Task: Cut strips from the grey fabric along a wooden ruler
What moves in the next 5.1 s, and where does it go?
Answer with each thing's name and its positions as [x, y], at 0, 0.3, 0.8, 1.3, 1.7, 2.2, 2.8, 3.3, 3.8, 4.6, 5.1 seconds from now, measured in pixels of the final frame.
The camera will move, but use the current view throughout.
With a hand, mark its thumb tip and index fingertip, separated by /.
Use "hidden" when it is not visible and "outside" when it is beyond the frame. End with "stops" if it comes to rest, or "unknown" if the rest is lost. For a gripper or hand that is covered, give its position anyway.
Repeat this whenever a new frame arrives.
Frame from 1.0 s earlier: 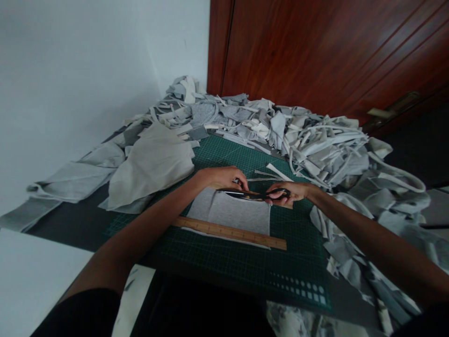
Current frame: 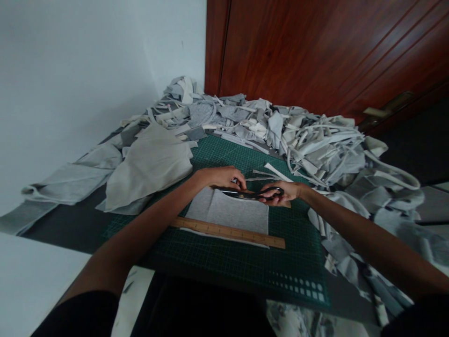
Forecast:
black scissors: [254, 195] [249, 193] [248, 195] [243, 194] [242, 195] [245, 197] [240, 198] [240, 196] [303, 200] [304, 201] [307, 201]
wooden ruler: [248, 192] [280, 202] [249, 193] [280, 203] [281, 203] [207, 184] [206, 185] [232, 189] [275, 195] stops
left hand: [239, 191]/[245, 194] [239, 191]/[245, 194] [239, 192]/[245, 194] [240, 192]/[245, 195] [238, 190]/[244, 193] [245, 189]/[243, 194] [247, 189]/[244, 192] [246, 181]/[250, 183] [236, 176]/[239, 180] [214, 194]/[221, 189] [214, 194]/[219, 185]
right hand: [262, 195]/[264, 202] [256, 194]/[259, 200] [254, 195]/[258, 203] [252, 196]/[255, 202] [249, 197]/[251, 201] [241, 201]/[248, 204] [236, 206]/[243, 203] [245, 208]/[251, 208] [312, 215]/[304, 204] [316, 213]/[308, 204] [321, 214]/[315, 208]

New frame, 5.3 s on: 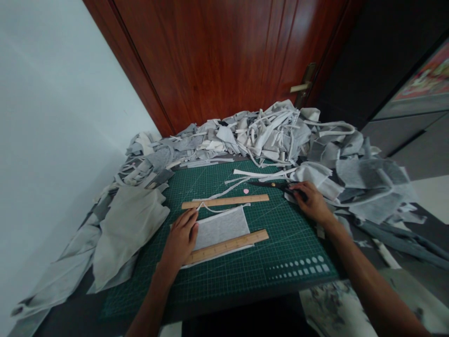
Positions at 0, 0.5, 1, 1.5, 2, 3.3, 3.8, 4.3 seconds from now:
wooden ruler: [226, 201] [220, 203] [214, 203] [224, 202] [224, 202] [222, 241] [211, 241] [210, 236]
wooden ruler: [219, 248] [219, 248] [219, 248] [219, 248] [219, 248] [235, 266] [228, 267] [228, 267]
grey fabric rectangle: [217, 228] [217, 228] [217, 228] [212, 231] [216, 232] [224, 254] [232, 249] [232, 249]
thin grey fabric strip: [221, 210] [221, 210] [195, 211] stops
left hand: [197, 223]/[201, 213] [177, 221]/[181, 207] [176, 221]/[179, 211] [193, 224]/[196, 221] [206, 231]/[213, 226] [246, 266]/[250, 259] [230, 262]/[237, 244] [231, 257]/[234, 239]
right hand: [295, 192]/[289, 189] [275, 200]/[268, 197] [246, 198]/[241, 193] [254, 201]/[250, 196] [253, 200]/[252, 197] [265, 238]/[259, 232] [258, 237]/[249, 231] [252, 233]/[240, 226]

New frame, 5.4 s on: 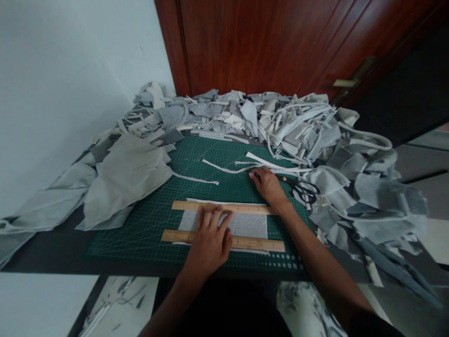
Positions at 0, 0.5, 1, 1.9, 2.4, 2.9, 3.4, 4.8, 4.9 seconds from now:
pink tailor's chalk: [252, 174] [246, 181] [226, 198] [232, 203] [232, 203] [235, 203] [231, 202] [250, 203] [254, 202]
left hand: [228, 230]/[233, 214] [228, 231]/[232, 211] [223, 229]/[229, 212] [226, 228]/[226, 208] [225, 227]/[227, 209] [225, 227]/[227, 208] stops
right hand: [252, 175]/[250, 174] [243, 181]/[246, 183] [223, 199]/[225, 201] [230, 202]/[227, 204] [232, 202]/[228, 205] [235, 203]/[231, 203] [233, 202]/[229, 202] [250, 202]/[251, 208] [253, 202]/[255, 208]

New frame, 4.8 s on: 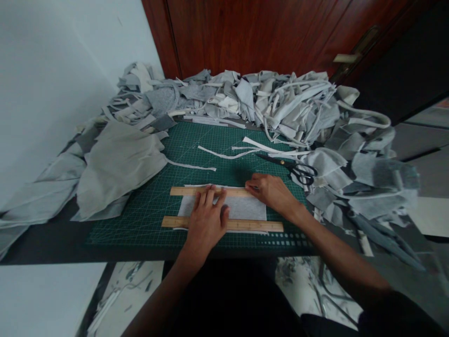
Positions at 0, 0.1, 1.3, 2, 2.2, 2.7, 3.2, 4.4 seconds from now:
pink tailor's chalk: [248, 187] [251, 187] [242, 191] [219, 187] [212, 187] [210, 186] [225, 186] [191, 186]
left hand: [226, 207]/[225, 190] [226, 207]/[225, 191] [221, 205]/[220, 189] [207, 205]/[209, 190] [206, 206]/[210, 193] [204, 206]/[209, 193] [204, 206]/[208, 192] [206, 211]/[205, 204]
right hand: [247, 186]/[249, 192] [251, 186]/[253, 192] [241, 192]/[241, 194] [221, 187]/[217, 189] [214, 187]/[209, 189] [211, 187]/[209, 190] [226, 188]/[224, 192] [194, 186]/[189, 188]

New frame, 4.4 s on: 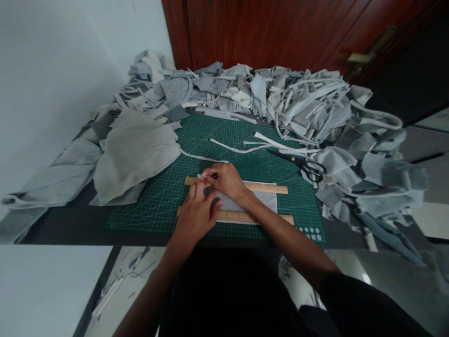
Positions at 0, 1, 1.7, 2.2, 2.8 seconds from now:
wooden ruler: [244, 186] [237, 185] [243, 177] [242, 173] [245, 174]
pink tailor's chalk: [203, 177] [247, 158] [281, 157] stops
left hand: [218, 201]/[216, 194] [215, 194]/[219, 182] [212, 177]/[214, 173] [208, 174]/[217, 173] [207, 177]/[218, 176]
right hand: [206, 177]/[201, 179] [250, 165]/[247, 157] [274, 182]/[271, 178] [275, 179]/[272, 177] [312, 167]/[306, 162]

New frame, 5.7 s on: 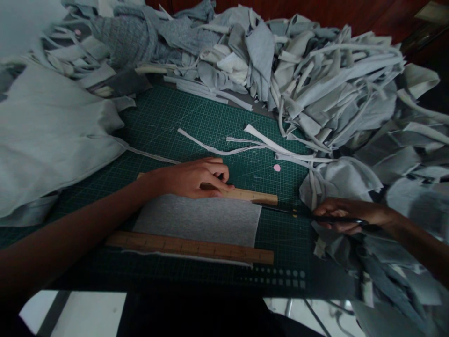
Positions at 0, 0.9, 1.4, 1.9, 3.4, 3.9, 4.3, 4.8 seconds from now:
black scissors: [312, 215] [301, 212] [301, 213] hidden hidden [278, 210] [270, 209] [271, 210]
left hand: [222, 192]/[231, 184] [222, 195]/[230, 198] [224, 195]/[228, 201] stops
right hand: [335, 215]/[326, 229] [318, 216]/[313, 222] [330, 213]/[318, 225] unknown

